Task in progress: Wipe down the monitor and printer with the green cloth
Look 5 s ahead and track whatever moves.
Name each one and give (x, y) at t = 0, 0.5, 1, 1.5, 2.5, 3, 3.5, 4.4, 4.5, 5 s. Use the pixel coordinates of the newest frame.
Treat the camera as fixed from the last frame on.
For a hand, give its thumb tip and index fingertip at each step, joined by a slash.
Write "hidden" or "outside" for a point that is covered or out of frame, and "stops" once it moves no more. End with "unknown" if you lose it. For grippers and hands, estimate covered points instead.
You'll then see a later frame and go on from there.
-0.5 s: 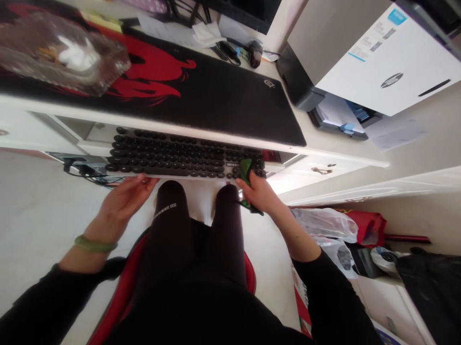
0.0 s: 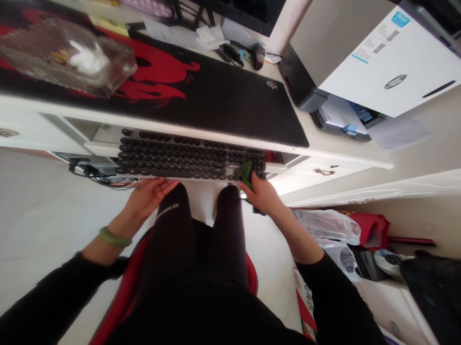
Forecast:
green cloth: (247, 176) (247, 175) (249, 176) (269, 177) (263, 181) (267, 187) (270, 192) (223, 187) (213, 184) (207, 185)
right hand: (240, 182)/(245, 176) (240, 179)/(244, 179) (246, 184)/(248, 182) (274, 158)/(267, 150) (256, 156)/(253, 147) (265, 164)/(263, 154) (269, 171)/(264, 166) (219, 159)/(214, 147) (211, 155)/(205, 146) (198, 154)/(193, 145)

